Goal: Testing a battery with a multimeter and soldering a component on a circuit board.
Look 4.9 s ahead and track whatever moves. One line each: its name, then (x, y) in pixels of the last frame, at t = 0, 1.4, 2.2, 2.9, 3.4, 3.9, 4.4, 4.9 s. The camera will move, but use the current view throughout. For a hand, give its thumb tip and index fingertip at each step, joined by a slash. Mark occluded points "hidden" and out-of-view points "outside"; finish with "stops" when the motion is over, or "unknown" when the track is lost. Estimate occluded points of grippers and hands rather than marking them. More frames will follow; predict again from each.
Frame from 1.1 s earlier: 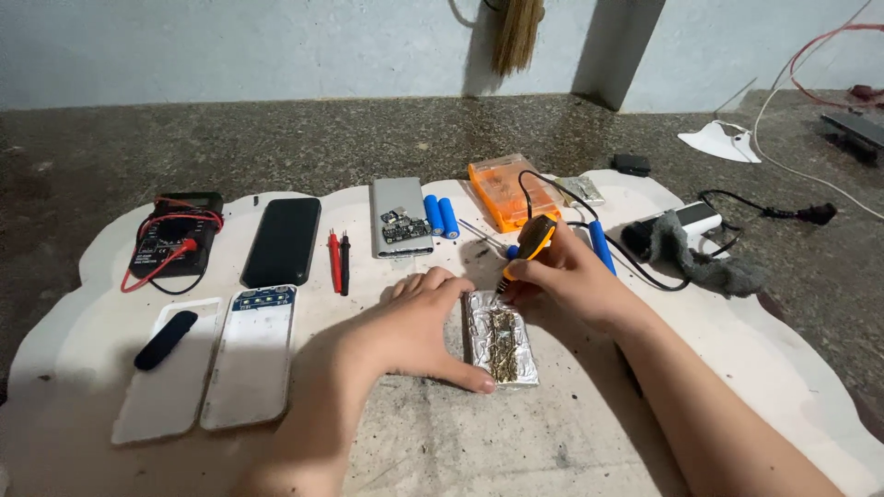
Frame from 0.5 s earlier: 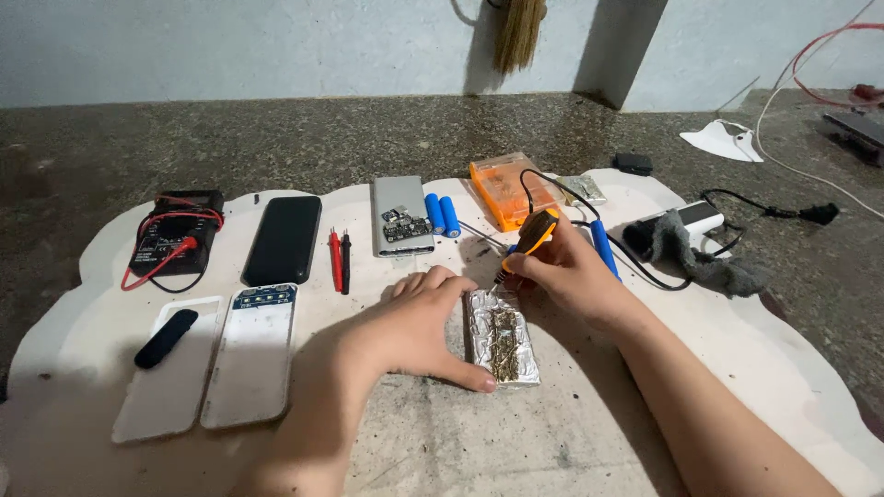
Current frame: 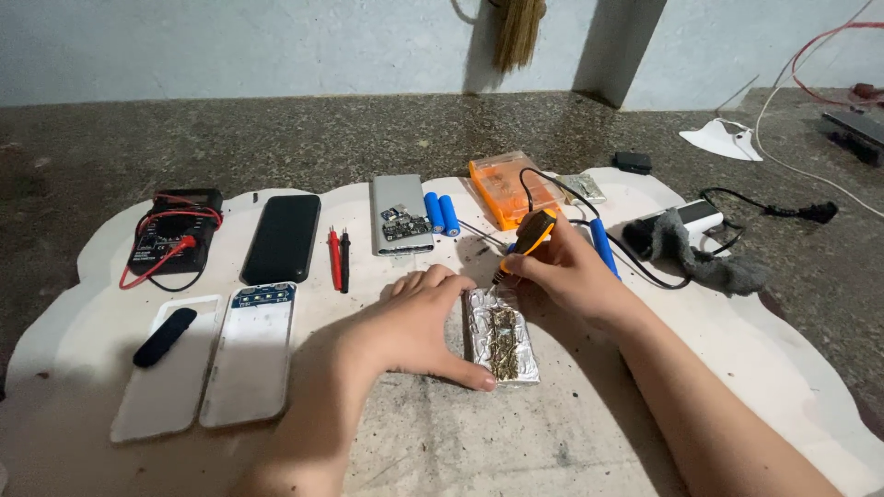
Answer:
orange and black screwdriver: (525, 243) (523, 243) (504, 255) (504, 253) (528, 245) stops
right hand: (509, 270)/(521, 244) (514, 264)/(523, 214) (509, 239)/(504, 214) (502, 245)/(512, 207) (523, 238)/(531, 197) (518, 252)/(524, 213) (520, 244)/(531, 218) (517, 258)/(527, 242)

